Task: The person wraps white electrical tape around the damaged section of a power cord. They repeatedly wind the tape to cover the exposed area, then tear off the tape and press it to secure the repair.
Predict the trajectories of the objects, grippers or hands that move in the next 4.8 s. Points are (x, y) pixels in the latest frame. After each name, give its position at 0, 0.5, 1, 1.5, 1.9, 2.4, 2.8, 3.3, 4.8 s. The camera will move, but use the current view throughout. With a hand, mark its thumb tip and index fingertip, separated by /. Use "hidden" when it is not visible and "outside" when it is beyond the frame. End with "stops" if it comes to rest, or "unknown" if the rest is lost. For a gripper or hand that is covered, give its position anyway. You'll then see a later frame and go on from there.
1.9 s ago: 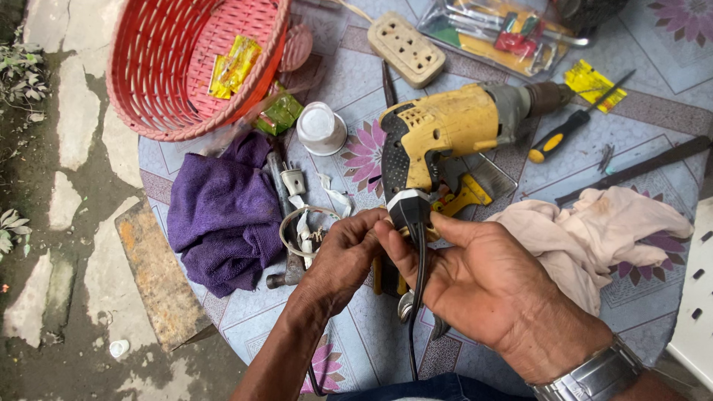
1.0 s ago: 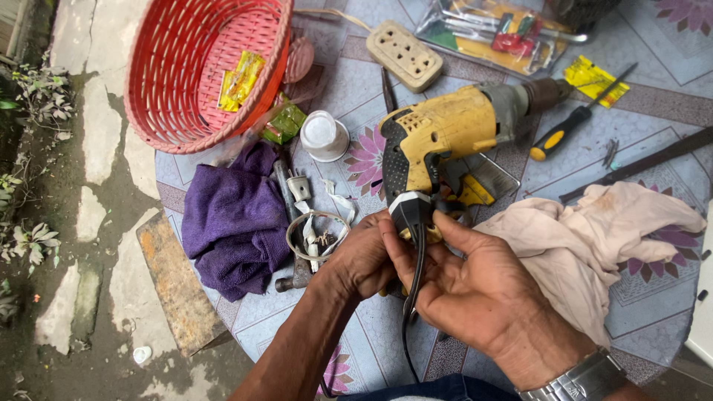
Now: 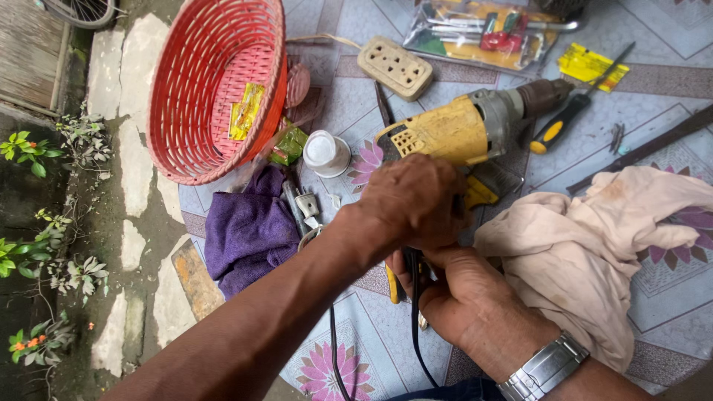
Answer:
roll of black electrical tape: (459, 206) (412, 201) (389, 211) (368, 220) (351, 227) (350, 233) (362, 244) hidden hidden
left hand: (455, 216)/(444, 201) (442, 209)/(415, 211) (403, 227)/(379, 237) (392, 225)/(373, 237) (379, 220)/(370, 228) (380, 224)/(372, 236) (388, 231)/(388, 250) (393, 232)/(401, 248) (410, 237)/(421, 230)
right hand: (422, 241)/(417, 239) (437, 223)/(415, 223) (422, 226)/(406, 229) (419, 223)/(404, 228) (425, 212)/(403, 215) (409, 214)/(400, 233) (413, 213)/(405, 237) (434, 221)/(408, 228) (443, 213)/(403, 223)

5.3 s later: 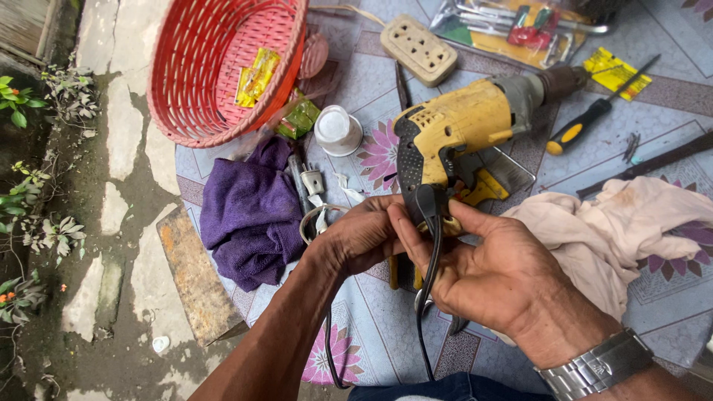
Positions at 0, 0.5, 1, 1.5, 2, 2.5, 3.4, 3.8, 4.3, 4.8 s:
yellow corded electric drill: (466, 120) (461, 121) (473, 107) (472, 116) (469, 126) (466, 126) (467, 129) (465, 129) stops
roll of black electrical tape: hidden (465, 197) (489, 167) (452, 166) hidden hidden hidden hidden hidden hidden
left hand: (418, 214)/(430, 213) (395, 211)/(410, 206) (505, 186)/(489, 160) (480, 185)/(458, 178) (436, 197)/(430, 184) (446, 197)/(403, 209) (396, 201)/(384, 214) (392, 214)/(386, 227) (399, 219)/(394, 241) (399, 217)/(401, 240)
right hand: (448, 202)/(404, 209) (444, 207)/(424, 208) (445, 217)/(441, 211) (439, 220)/(433, 206) (436, 223)/(426, 212) (426, 217)/(414, 212) (429, 204)/(407, 217) (428, 205)/(413, 216) (426, 194)/(419, 209) (410, 203)/(412, 212)

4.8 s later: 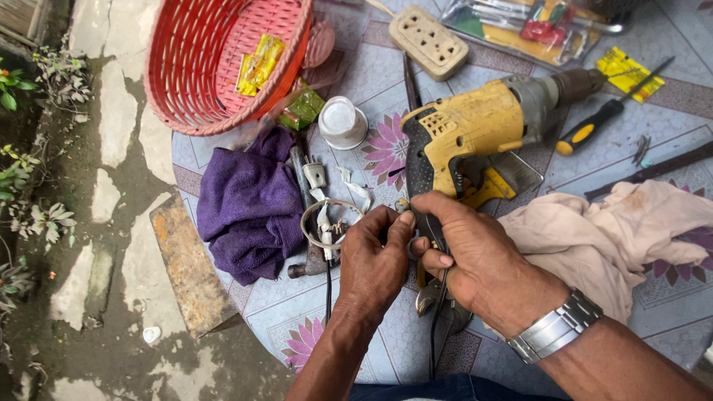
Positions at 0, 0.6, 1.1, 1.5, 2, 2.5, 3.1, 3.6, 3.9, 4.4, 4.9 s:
roll of black electrical tape: hidden hidden hidden hidden hidden (472, 213) (485, 221) stops
left hand: (408, 215)/(408, 239) (413, 205)/(430, 219) (421, 211)/(441, 212) (439, 221)/(458, 210) (427, 223)/(441, 206) (432, 223)/(444, 218) (445, 132)/(477, 148) (458, 150)/(466, 157) (459, 151)/(465, 158) (457, 149)/(462, 153) (452, 136)/(416, 131)
right hand: (419, 201)/(421, 211) (466, 193)/(438, 194) (470, 201)/(443, 211) (474, 204)/(449, 216) (474, 206)/(430, 214) (477, 221)/(443, 224) (475, 230)/(457, 230) (470, 231)/(453, 233) (469, 233)/(452, 234) (469, 229)/(450, 231) (472, 230)/(461, 229)

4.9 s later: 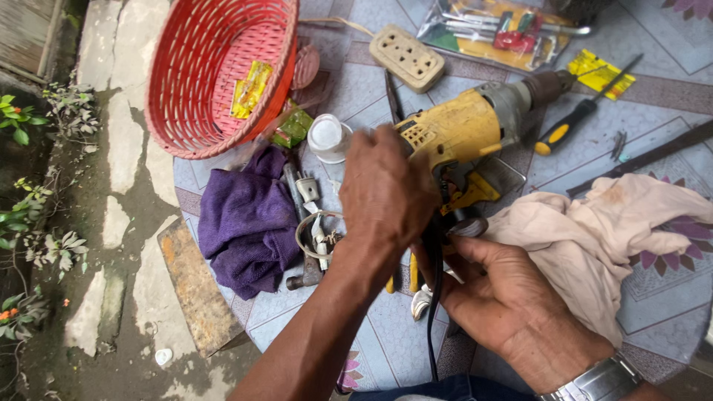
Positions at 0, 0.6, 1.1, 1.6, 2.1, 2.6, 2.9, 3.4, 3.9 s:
roll of black electrical tape: (468, 226) (472, 209) hidden hidden hidden hidden hidden hidden hidden
left hand: (429, 149)/(397, 146) (480, 228)/(456, 216) (451, 227)/(422, 227) (424, 233)/(399, 238) (408, 226)/(387, 253) (404, 221)/(401, 245) (395, 220)/(398, 244) (400, 236)/(409, 254) (406, 226)/(414, 246)
right hand: (456, 236)/(446, 236) (451, 239)/(456, 222) (439, 241)/(436, 234) (421, 231)/(404, 229) (429, 208)/(415, 225) (429, 211)/(414, 239) (442, 190)/(414, 224) (399, 225)/(415, 251) (416, 226)/(422, 242)

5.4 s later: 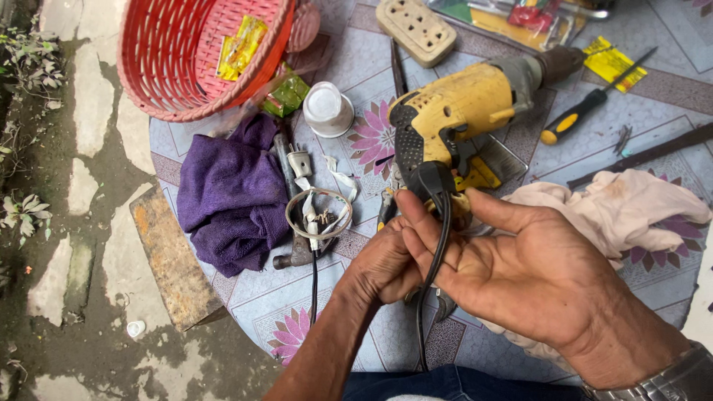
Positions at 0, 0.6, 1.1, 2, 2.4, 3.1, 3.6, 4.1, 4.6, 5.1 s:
yellow corded electric drill: (462, 109) (463, 111) (472, 89) (468, 100) (472, 100) (467, 101) (461, 104) (456, 106) stops
roll of black electrical tape: hidden (476, 192) (493, 188) (428, 193) (401, 195) (372, 200) (366, 217) hidden hidden hidden
left hand: (437, 228)/(451, 220) (445, 208)/(470, 203) (501, 157)/(477, 131) (451, 195)/(405, 200) (426, 194)/(400, 216) (397, 192)/(389, 210) (395, 203)/(389, 219) (400, 215)/(403, 234) (400, 213)/(413, 232) (407, 216)/(421, 229)
right hand: (472, 194)/(413, 203) (465, 203)/(433, 198) (459, 202)/(453, 197) (450, 197)/(432, 203) (447, 175)/(417, 191) (430, 182)/(414, 202) (458, 165)/(423, 182) (401, 206)/(416, 235) (449, 202)/(429, 212) (453, 203)/(437, 213)

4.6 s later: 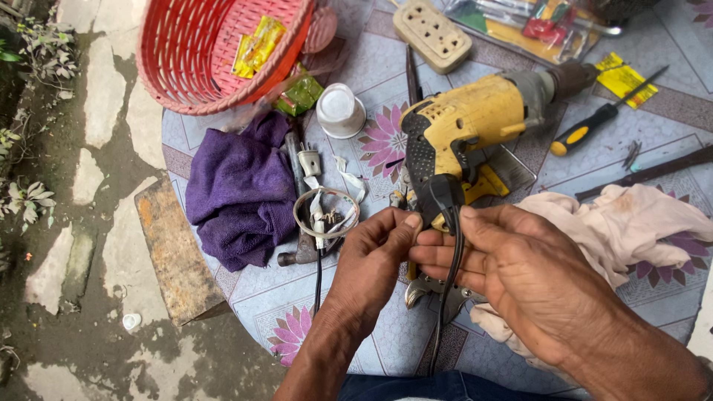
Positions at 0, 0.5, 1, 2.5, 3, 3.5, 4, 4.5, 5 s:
yellow corded electric drill: (475, 118) (475, 119) (476, 124) (481, 121) (490, 109) (488, 111) (485, 115) (486, 119) (490, 119)
roll of black electrical tape: hidden hidden hidden (494, 194) (508, 195) (478, 159) (432, 179) (413, 186) (383, 200)
left hand: (415, 217)/(426, 236) (421, 220)/(434, 233) (429, 238)/(442, 237) (455, 217)/(466, 205) (530, 140)/(512, 148) (505, 170)/(478, 179) (455, 191)/(414, 195) (422, 197)/(404, 214) (406, 199)/(396, 216)
right hand: (465, 207)/(444, 217) (468, 209)/(451, 218) (478, 215)/(440, 224) (485, 207)/(461, 213) (469, 218)/(455, 215) (473, 216)/(460, 212) (462, 204)/(438, 202) (445, 191)/(422, 198) (446, 185)/(420, 195)

